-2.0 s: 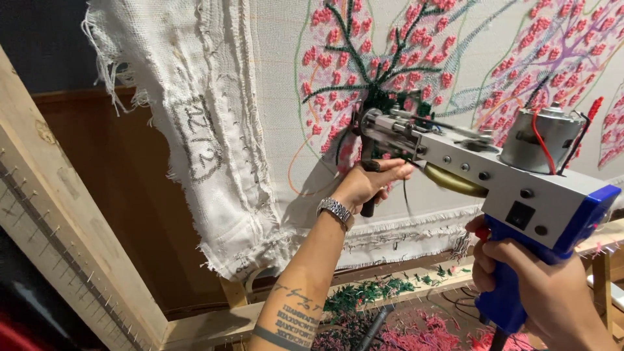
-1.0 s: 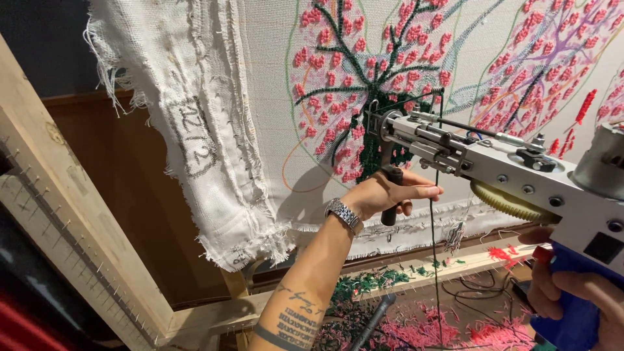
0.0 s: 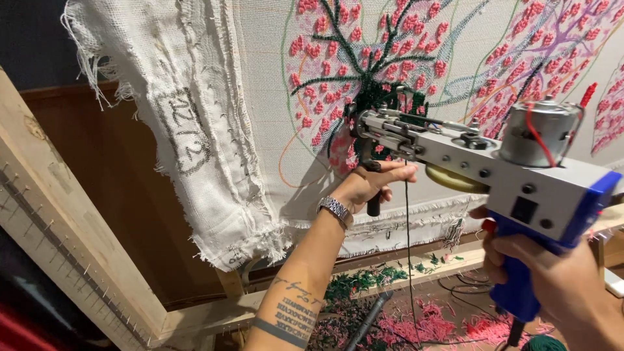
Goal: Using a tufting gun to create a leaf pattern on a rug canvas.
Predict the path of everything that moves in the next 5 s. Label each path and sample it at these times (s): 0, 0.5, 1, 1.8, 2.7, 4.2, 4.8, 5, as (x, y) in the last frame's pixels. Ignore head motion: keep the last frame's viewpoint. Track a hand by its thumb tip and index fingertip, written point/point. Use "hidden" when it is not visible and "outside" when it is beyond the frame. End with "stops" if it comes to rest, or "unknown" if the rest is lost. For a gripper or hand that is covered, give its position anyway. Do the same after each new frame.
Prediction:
tufting gun with blue handle: (495, 174) (484, 170) (488, 163) (558, 182) (543, 179) (487, 176) (487, 171) (488, 168)
left hand: (411, 168)/(415, 172) (405, 162)/(407, 159) (403, 156)/(407, 154) (443, 178)/(451, 172) (438, 199)/(432, 201) (408, 170)/(411, 169) (406, 166)/(408, 166) (404, 164)/(408, 162)
right hand: (499, 248)/(481, 216) (482, 237)/(476, 222) (490, 235)/(479, 209) (564, 267)/(540, 230) (555, 262)/(527, 218) (487, 242)/(478, 225) (488, 237)/(472, 223) (488, 238)/(473, 220)

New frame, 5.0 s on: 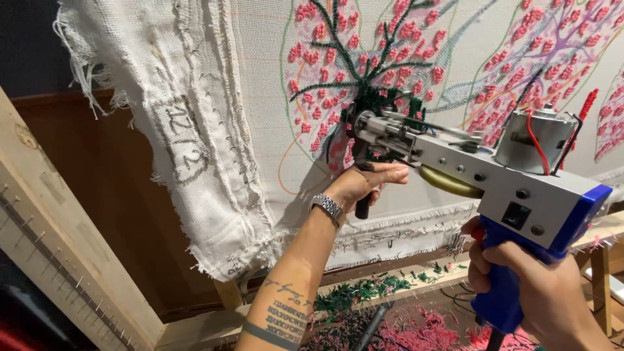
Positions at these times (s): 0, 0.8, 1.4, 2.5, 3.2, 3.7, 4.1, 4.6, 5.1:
tufting gun with blue handle: (489, 178) (528, 193) (570, 210) (566, 200) (520, 192) (479, 200) (486, 200) (490, 191) (497, 190)
left hand: (403, 173)/(407, 171) (423, 182)/(430, 173) (452, 199)/(465, 191) (450, 207)/(455, 212) (435, 187)/(440, 190) (402, 177)/(401, 180) (400, 177)/(396, 179) (400, 168)/(401, 171) (400, 166)/(403, 168)
right hand: (490, 251)/(475, 232) (533, 277)/(515, 240) (583, 301)/(555, 262) (591, 294)/(546, 258) (536, 275)/(514, 239) (467, 259)/(464, 244) (476, 264)/(460, 255) (476, 261)/(468, 247) (483, 260)/(472, 241)

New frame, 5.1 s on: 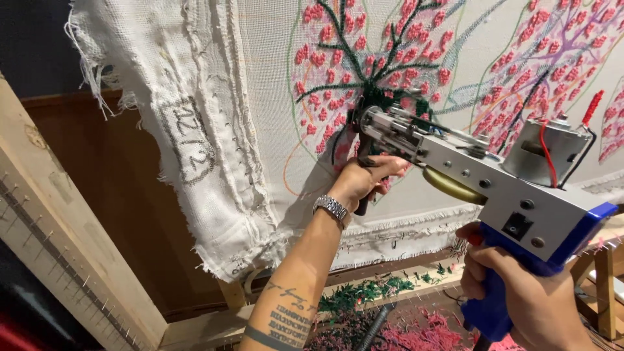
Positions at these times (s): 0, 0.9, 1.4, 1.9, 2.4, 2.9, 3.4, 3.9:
tufting gun with blue handle: (493, 185) (569, 205) (594, 172) (588, 175) (570, 167) (552, 164) (561, 166) (527, 162)
left hand: (400, 163)/(402, 165) (455, 197)/(457, 195) (469, 205)/(469, 211) (455, 209)/(461, 219) (432, 212)/(432, 224) (420, 206)/(414, 222) (418, 201)/(414, 219) (399, 201)/(400, 216)
right hand: (479, 252)/(468, 235) (617, 287)/(593, 260) unknown

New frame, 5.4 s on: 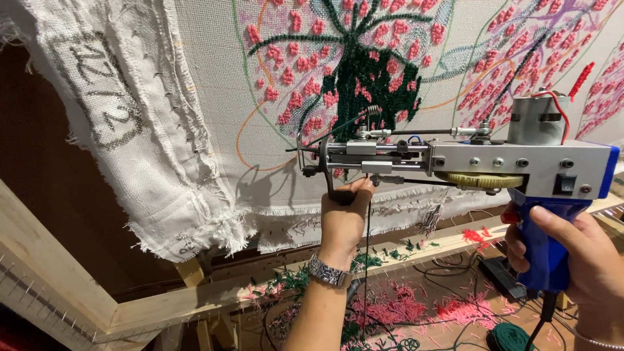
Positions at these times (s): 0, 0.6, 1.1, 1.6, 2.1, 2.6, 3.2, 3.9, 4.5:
tufting gun with blue handle: (522, 164) (519, 162) (526, 162) (525, 165) (520, 171) (522, 170) (554, 162) (589, 160) (574, 151)
left hand: (371, 186)/(371, 181) (383, 189)/(383, 190) (386, 200)/(388, 195) (389, 202)/(391, 196) (380, 183)/(354, 181) (381, 191)/(344, 178) (380, 183)/(369, 165) (391, 180)/(380, 175) (386, 174)/(366, 161)
right hand: (538, 211)/(511, 212) (530, 208)/(508, 217) (536, 208)/(516, 217) (538, 215)/(518, 220) (512, 226)/(492, 225) (526, 221)/(508, 219) (551, 219)/(536, 218) (580, 232)/(545, 219) (567, 225)/(538, 216)

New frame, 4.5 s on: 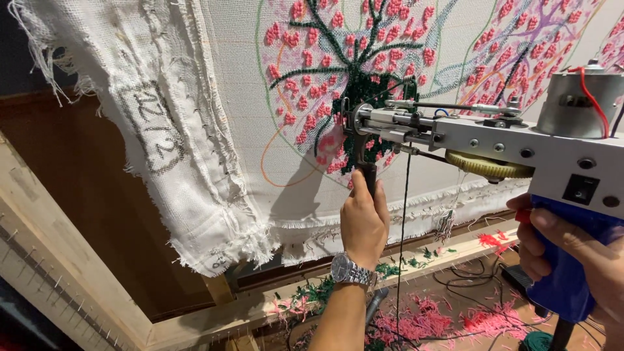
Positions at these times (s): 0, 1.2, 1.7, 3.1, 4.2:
tufting gun with blue handle: (534, 152) (484, 155) (480, 155) (485, 148) (479, 138)
left hand: (379, 183)/(362, 173) (366, 174)/(349, 161) (353, 176)/(342, 158) (350, 174)/(345, 157) (346, 159)/(336, 139)
right hand: (539, 216)/(517, 211) (478, 211)/(480, 205) (471, 213)/(467, 212) (479, 212)/(467, 210) (473, 201)/(462, 197)

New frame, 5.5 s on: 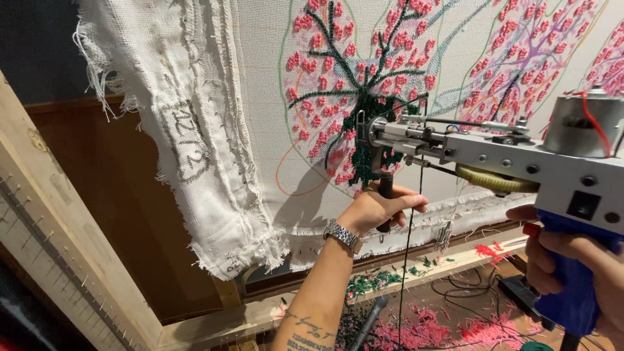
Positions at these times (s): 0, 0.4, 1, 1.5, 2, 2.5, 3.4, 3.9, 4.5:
tufting gun with blue handle: (538, 166) (520, 163) (448, 182) (465, 175) (462, 181) (460, 183) (459, 170) (460, 167) (528, 178)
left hand: (420, 198)/(424, 202) (413, 196)/(418, 199) (390, 174)/(385, 170) (368, 168)/(358, 185) (368, 168)/(359, 183) (366, 170)/(355, 187) (362, 161)/(349, 180) (360, 155)/(349, 175) (408, 168)/(414, 161)
right hand: (547, 236)/(519, 219) (530, 230)/(505, 214) (455, 230)/(459, 208) (454, 230)/(442, 226) (452, 235)/(438, 228) (452, 240)/(440, 233) (447, 226)/(434, 222) (444, 225)/(432, 218) (527, 246)/(500, 231)

